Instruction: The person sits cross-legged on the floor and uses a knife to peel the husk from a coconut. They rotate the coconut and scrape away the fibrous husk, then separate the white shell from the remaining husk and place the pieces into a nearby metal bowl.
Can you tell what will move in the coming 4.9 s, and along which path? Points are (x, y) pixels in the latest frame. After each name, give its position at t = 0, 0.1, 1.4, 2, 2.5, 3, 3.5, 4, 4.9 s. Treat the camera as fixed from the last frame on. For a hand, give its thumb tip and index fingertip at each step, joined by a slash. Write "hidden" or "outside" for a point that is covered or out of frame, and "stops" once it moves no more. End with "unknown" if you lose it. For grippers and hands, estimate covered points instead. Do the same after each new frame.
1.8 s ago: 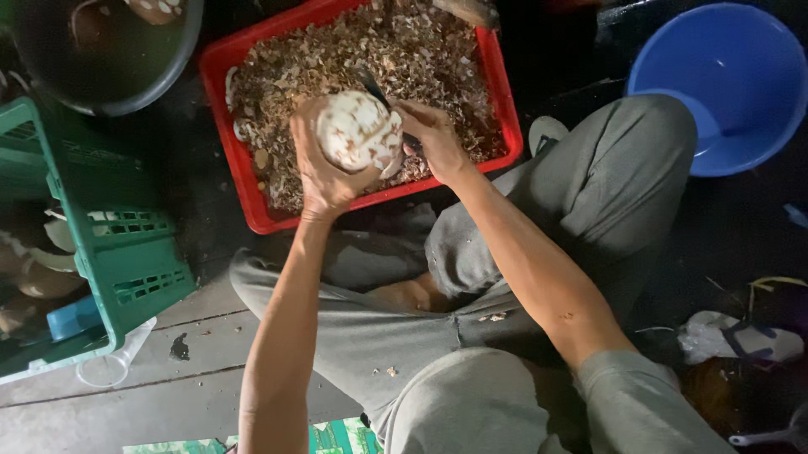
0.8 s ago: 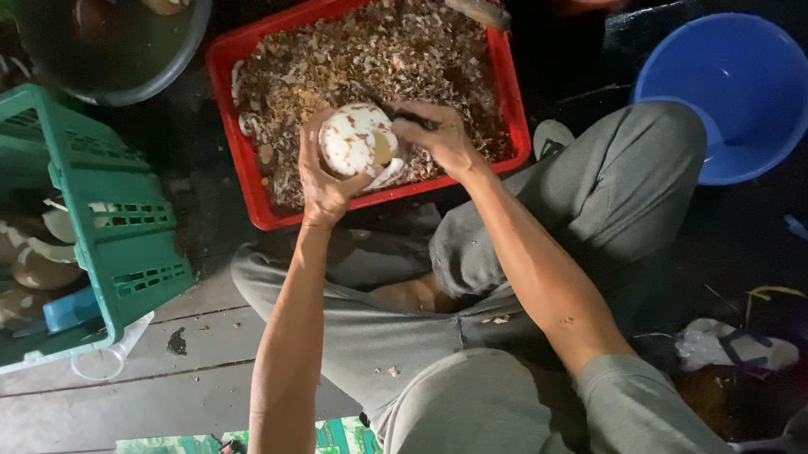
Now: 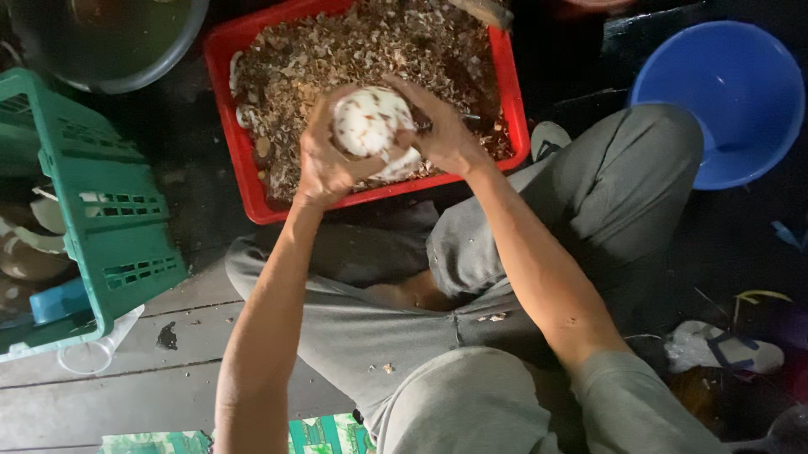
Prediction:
white peeled coconut: (372, 122) (381, 127) (394, 117) (412, 96) (424, 95) (401, 85) (425, 81) (372, 124) (383, 123)
broken white coconut flesh pieces: hidden hidden (316, 125) (380, 139) (328, 144) (383, 131) (342, 113) (371, 114) (448, 74)
left hand: (392, 155)/(354, 91) (399, 159)/(365, 91) (325, 129)/(313, 88) (414, 137)/(372, 113) (332, 166)/(309, 122) (389, 141)/(386, 109) (345, 123)/(344, 100) (374, 117)/(344, 97) (375, 114)/(366, 84)
right hand: (393, 146)/(394, 83) (392, 139)/(388, 83) (409, 98)/(404, 76) (432, 92)/(434, 60) (428, 80)/(422, 64) (417, 91)/(401, 92) (431, 86)/(437, 58) (399, 141)/(395, 85) (461, 67)/(441, 52)

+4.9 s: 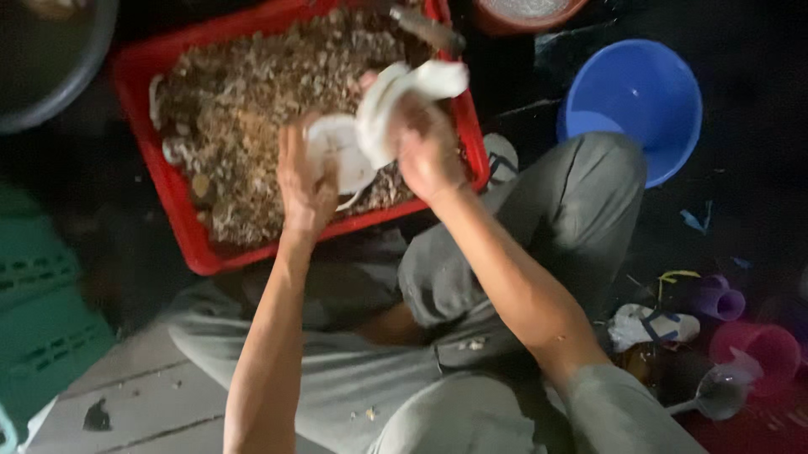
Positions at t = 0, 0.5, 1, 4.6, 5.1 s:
white peeled coconut: (338, 153) (334, 164) (323, 144) hidden hidden
broken white coconut flesh pieces: (404, 101) outside hidden hidden hidden
left hand: (330, 144)/(317, 112) (328, 160)/(319, 136) (296, 145)/(288, 120) outside (28, 110)/outside
right hand: (418, 94)/(394, 78) outside unknown

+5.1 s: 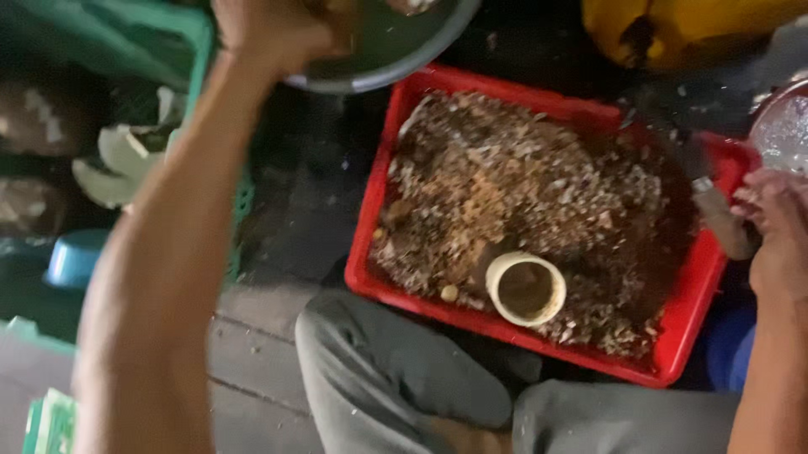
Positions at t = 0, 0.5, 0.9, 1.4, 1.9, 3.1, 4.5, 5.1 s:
reddish-brown shelled coconut: hidden hidden hidden hidden hidden (624, 325) (595, 307) (595, 307)
brown coconut with white patches: (316, 25) outside outside (385, 17) stops
tan coconut with white patches: (25, 208) (25, 208) (25, 208) (25, 208) (25, 208) (25, 208) (25, 208) (72, 213)
left hand: (316, 44)/(300, 8) (350, 6)/outside (333, 8)/outside (329, 2)/outside unknown
right hand: (772, 191)/(762, 194) (764, 181)/(751, 178) (762, 181)/(750, 180) (778, 177)/(768, 176) (654, 165)/(608, 154) outside unknown

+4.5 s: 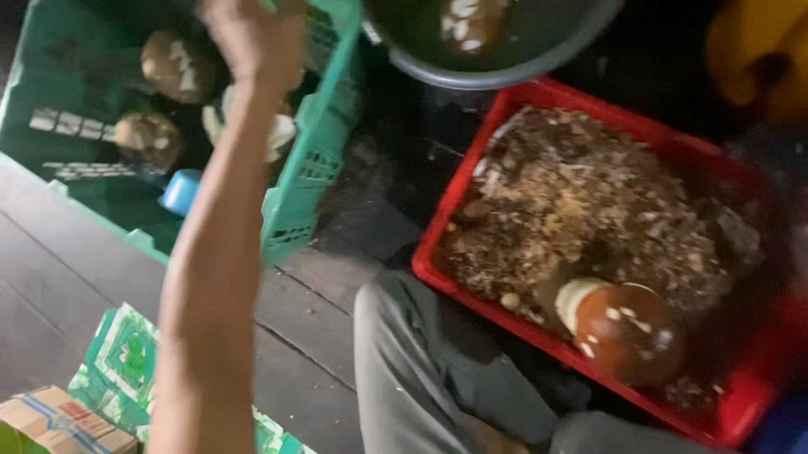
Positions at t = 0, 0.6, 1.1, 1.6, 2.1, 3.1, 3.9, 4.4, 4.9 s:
small dark peeling knife: hidden hidden hidden hidden (698, 301) (692, 330) (710, 361) (703, 337) (641, 349)
reddish-brown shelled coconut: (627, 333) (627, 333) (627, 333) (627, 333) (643, 314) (611, 299) (587, 282) (616, 293) (606, 305)
tan coconut with white patches: (148, 140) (154, 149) (176, 13) outside outside outside hidden hidden hidden
left hand: (296, 15)/(269, 8) (184, 142)/(147, 109) (230, 21)/(201, 3) outside (631, 360)/(649, 240) (606, 328)/(634, 248) (586, 271)/(604, 219) (617, 333)/(624, 239) (618, 332)/(629, 251)

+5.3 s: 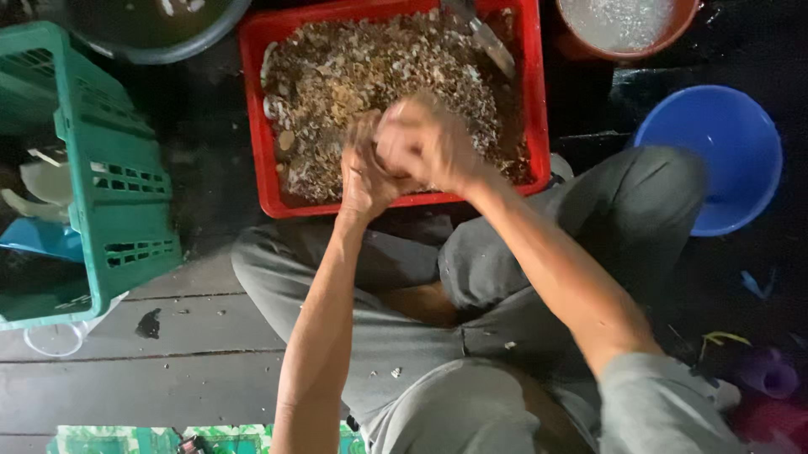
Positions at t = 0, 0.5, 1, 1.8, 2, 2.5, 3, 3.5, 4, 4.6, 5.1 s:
small dark peeling knife: (360, 153) (358, 161) (373, 148) (372, 150) (428, 121) (356, 166) (380, 133) (381, 123) (405, 111) (395, 123) (402, 109)
left hand: (426, 171)/(372, 115) (421, 160)/(378, 107) (431, 158)/(385, 112) (427, 162)/(371, 113) (429, 171)/(380, 110) (418, 158)/(378, 110) (434, 182)/(394, 122) (427, 174)/(387, 122) (426, 163)/(378, 120) (431, 173)/(394, 115) (435, 170)/(388, 115)
right hand: (388, 131)/(389, 132) (384, 141)/(388, 147) (399, 145)/(397, 134) (402, 152)/(400, 142) (427, 130)/(422, 118) (389, 153)/(387, 151) (391, 141)/(383, 136) (390, 137)/(394, 141) (404, 126)/(402, 119) (408, 139)/(407, 143) (398, 129)/(395, 125)

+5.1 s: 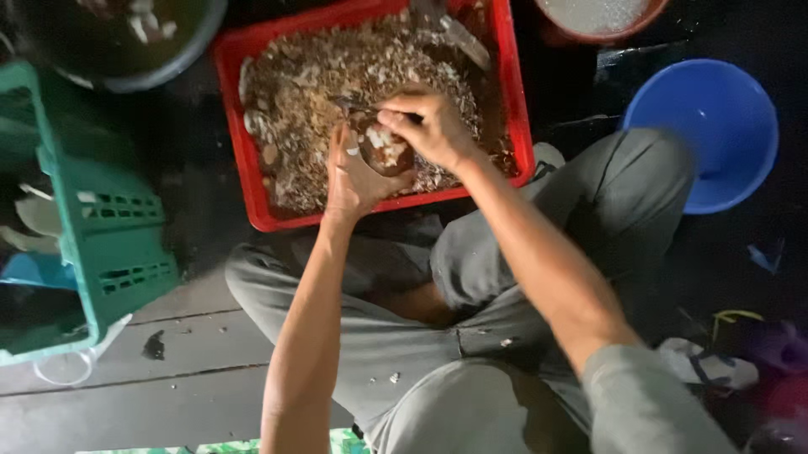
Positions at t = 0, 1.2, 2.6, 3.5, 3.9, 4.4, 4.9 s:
small dark peeling knife: (369, 108) (395, 113) (374, 107) (407, 93) (380, 115) (402, 102) (409, 114)
reddish-brown shelled coconut: (384, 148) (371, 139) (374, 135) (387, 131) (383, 139) (381, 138) (388, 140)
left hand: (417, 166)/(366, 114) (408, 161)/(331, 107) (408, 159)/(361, 110) (411, 170)/(358, 104) (411, 169)/(372, 108) (408, 162)/(355, 101) (408, 146)/(378, 108)
right hand: (374, 128)/(371, 124) (406, 112)/(397, 105) (384, 136)/(381, 137) (424, 116)/(414, 108) (402, 123)/(401, 119) (383, 116)/(380, 111) (395, 120)/(391, 109)

